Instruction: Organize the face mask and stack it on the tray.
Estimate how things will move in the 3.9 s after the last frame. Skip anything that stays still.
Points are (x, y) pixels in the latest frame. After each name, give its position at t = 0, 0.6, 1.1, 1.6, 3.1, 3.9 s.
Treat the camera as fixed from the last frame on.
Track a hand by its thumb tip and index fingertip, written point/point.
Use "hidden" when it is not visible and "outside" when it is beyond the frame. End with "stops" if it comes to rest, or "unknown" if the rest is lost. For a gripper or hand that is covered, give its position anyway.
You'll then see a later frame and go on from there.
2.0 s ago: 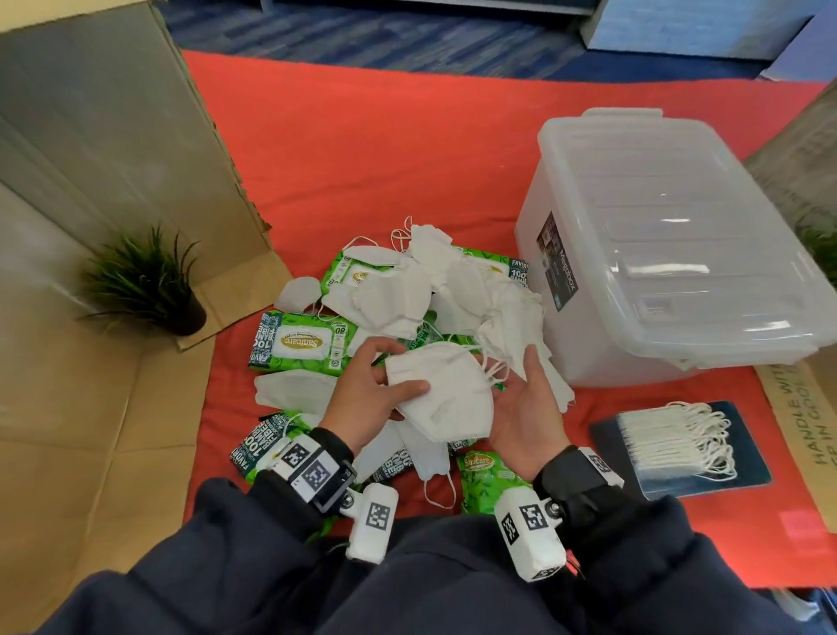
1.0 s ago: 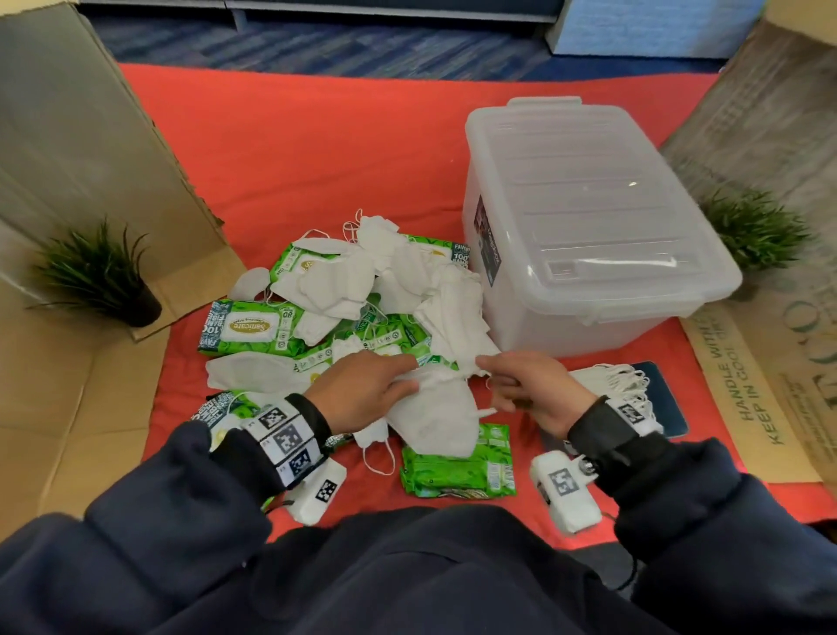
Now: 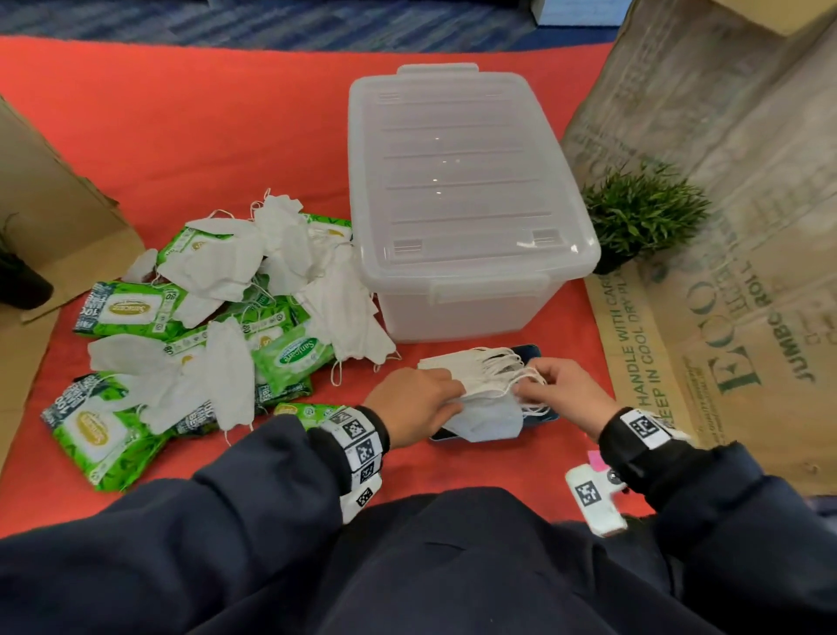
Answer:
left hand: (460, 406)/(455, 398) (452, 414)/(450, 405) (450, 420)/(445, 397) (453, 409)/(457, 340) (424, 404)/(388, 345) (201, 316)/(199, 296)
right hand: (513, 392)/(528, 397) (527, 386)/(535, 384) (527, 376)/(532, 373) (490, 349)/(481, 370) (492, 336)/(480, 360) (302, 296)/(309, 291)

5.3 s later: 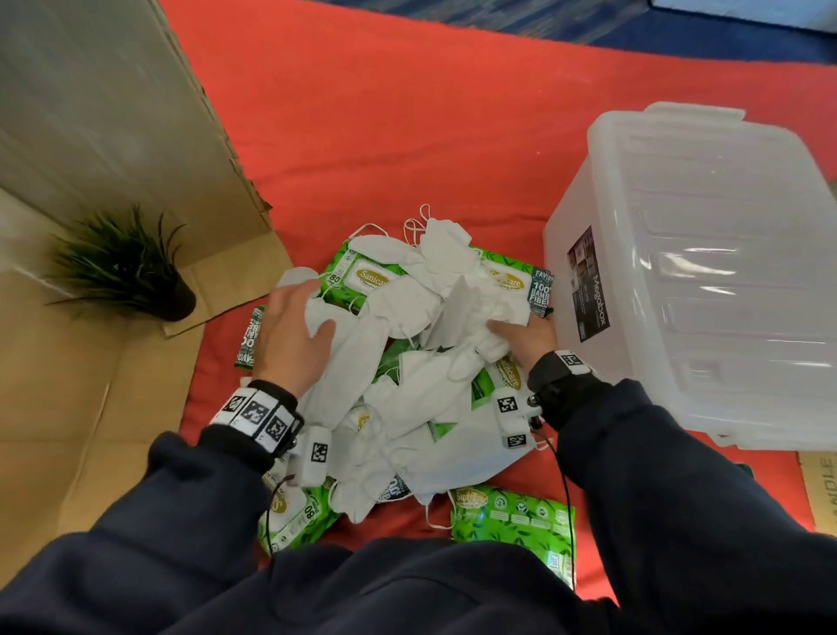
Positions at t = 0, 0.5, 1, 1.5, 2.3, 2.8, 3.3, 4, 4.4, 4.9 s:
white folded face mask: (403, 305) (407, 317) (382, 370) (377, 371) (431, 393) (434, 411) (491, 445) (681, 510) (733, 534) (743, 560)
white face mask: (481, 321) (495, 370) (494, 368) (515, 381) hidden hidden hidden hidden hidden hidden
left hand: (325, 321)/(313, 282) (389, 329)/(386, 321) (354, 375)/(367, 368) (344, 410)/(371, 390) (403, 387)/(376, 417) (402, 406)/(409, 391) (470, 442)/(446, 441) (653, 520)/(643, 524) (724, 512)/(742, 460) (733, 530)/(733, 517)
right hand: (491, 325)/(498, 314) (505, 373)/(506, 360) (499, 391)/(515, 376) (519, 385)/(535, 392) (498, 420)/(498, 402) (456, 440)/(457, 435) (533, 440)/(557, 455) (696, 516)/(716, 524) (743, 535)/(734, 508) (753, 554)/(748, 532)

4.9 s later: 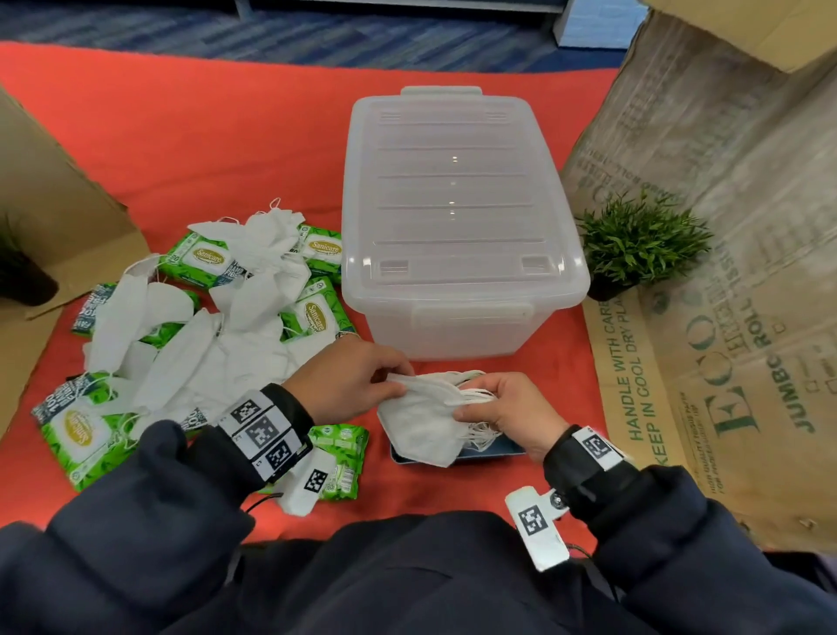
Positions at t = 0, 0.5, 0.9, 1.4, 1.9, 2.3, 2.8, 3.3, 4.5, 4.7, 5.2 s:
white folded face mask: (425, 418) (395, 403) (422, 406) (455, 432) (440, 441) (445, 439) (447, 443) hidden hidden hidden hidden
left hand: (406, 388)/(413, 381) (356, 409)/(355, 409) (379, 427)/(365, 426) (412, 432)/(412, 429) (414, 447)/(411, 445) (418, 446)/(413, 446) (404, 439)/(400, 437) (441, 451)/(422, 366) (426, 449)/(408, 378) (431, 454)/(407, 378) (413, 450)/(402, 388)
right hand: (453, 420)/(452, 403) (447, 392)/(454, 355) (444, 410)/(447, 394) (458, 411)/(455, 399) (432, 426)/(445, 405) (470, 434)/(469, 426) (492, 436)/(491, 427) (461, 376)/(458, 394) (467, 369)/(436, 391) (462, 367)/(437, 393) (460, 437)/(488, 437)

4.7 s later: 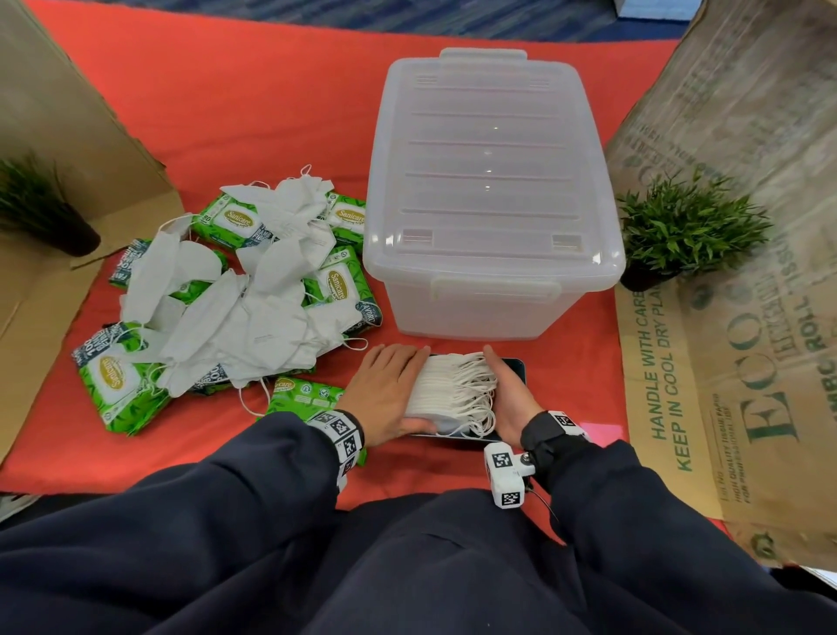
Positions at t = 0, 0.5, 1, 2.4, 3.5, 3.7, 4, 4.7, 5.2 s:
white folded face mask: (299, 200) (299, 200) (299, 200) (299, 200) (296, 194) (299, 194) (296, 196) (238, 258) (269, 255)
left hand: (441, 429)/(423, 352) (424, 424)/(417, 362) (416, 419)/(416, 368) (284, 338)/(281, 321) (270, 189)/(269, 158) (279, 180)/(268, 162) (268, 218)/(276, 199) (143, 244)/(145, 231) (176, 276)/(162, 264)
right hand: (480, 346)/(453, 370) (472, 415)/(501, 419) (521, 398)/(524, 402) (326, 354)/(342, 325) (312, 196)/(328, 202) (316, 183)/(336, 178) (298, 195)/(314, 174) (250, 267)/(273, 269) (281, 246)/(303, 241)

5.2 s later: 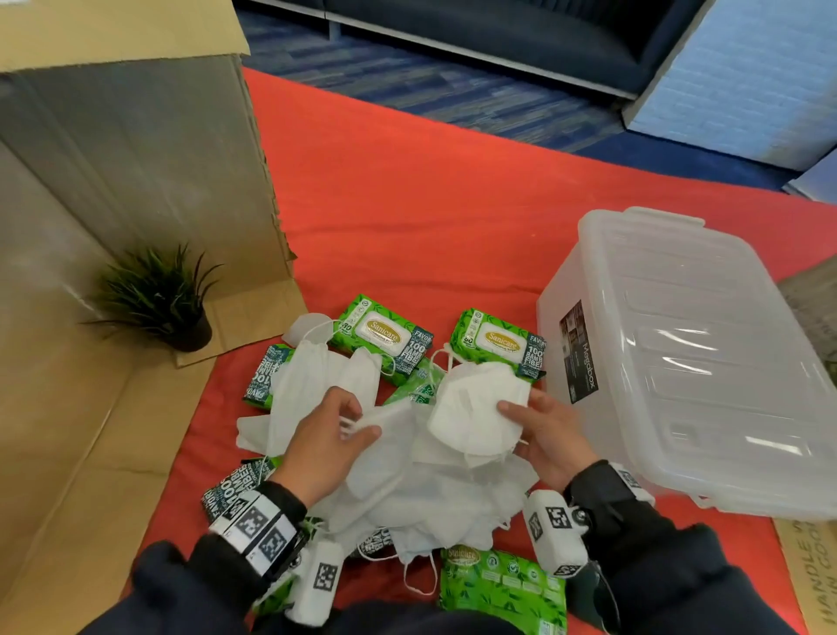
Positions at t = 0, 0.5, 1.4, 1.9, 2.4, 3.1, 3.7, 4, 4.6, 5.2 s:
white folded face mask: (476, 410) (503, 442) (472, 449) (458, 489) (504, 561) (669, 567) outside outside (558, 561) (561, 569)
left hand: (376, 429)/(360, 413) (354, 438)/(342, 437) (487, 525)/(485, 468) (410, 431)/(418, 425) (475, 516)/(467, 484) (586, 523)/(572, 505) (650, 611)/(642, 559) (616, 587)/(596, 527) (506, 503)/(501, 484) (523, 501)/(535, 486)
right hand: (498, 407)/(502, 391) (505, 420)/(527, 428) (511, 414)/(467, 408) (488, 453)/(507, 458) (511, 494)/(505, 462) (655, 592)/(640, 544) (749, 616)/(715, 604) (708, 600)/(699, 597) (550, 540)/(545, 524) (553, 545)/(552, 548)

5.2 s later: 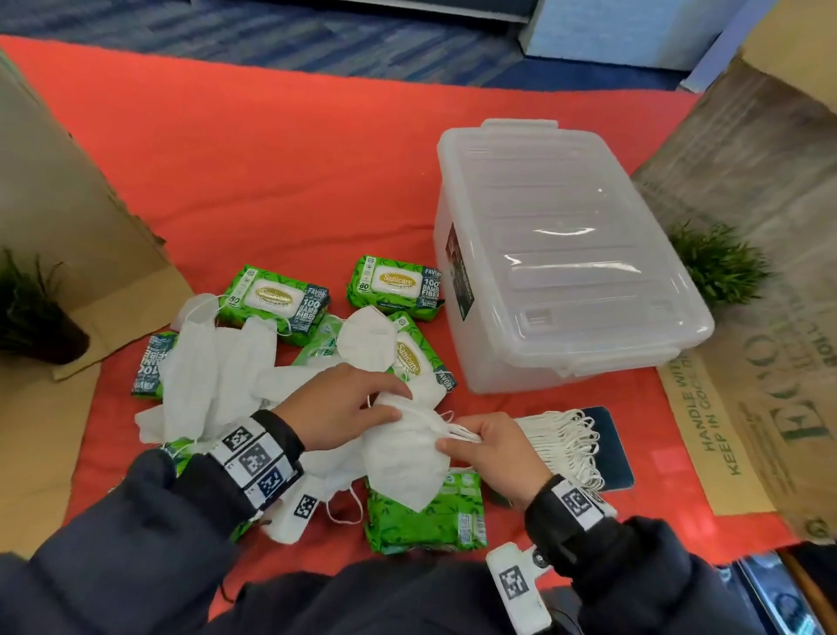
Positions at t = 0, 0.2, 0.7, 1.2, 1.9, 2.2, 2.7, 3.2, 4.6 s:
white folded face mask: (405, 452) (430, 482) (507, 458) (525, 452) (568, 490) (571, 493) (557, 482) (562, 476) (559, 482)
left hand: (400, 411)/(413, 396) (416, 449)/(415, 438) (481, 457)/(473, 468) (496, 477)/(496, 470) (554, 493)/(540, 489) (562, 502)/(553, 504) (534, 501)/(534, 496) (528, 504)/(529, 497) (535, 487)/(533, 489)
right hand: (437, 443)/(438, 446) (465, 462)/(475, 475) (548, 425)/(543, 401) (556, 463)/(533, 416) (587, 442)/(591, 425) (579, 477)/(563, 482) (577, 476)/(586, 472) (584, 455)/(591, 454) (572, 474)/(583, 464)

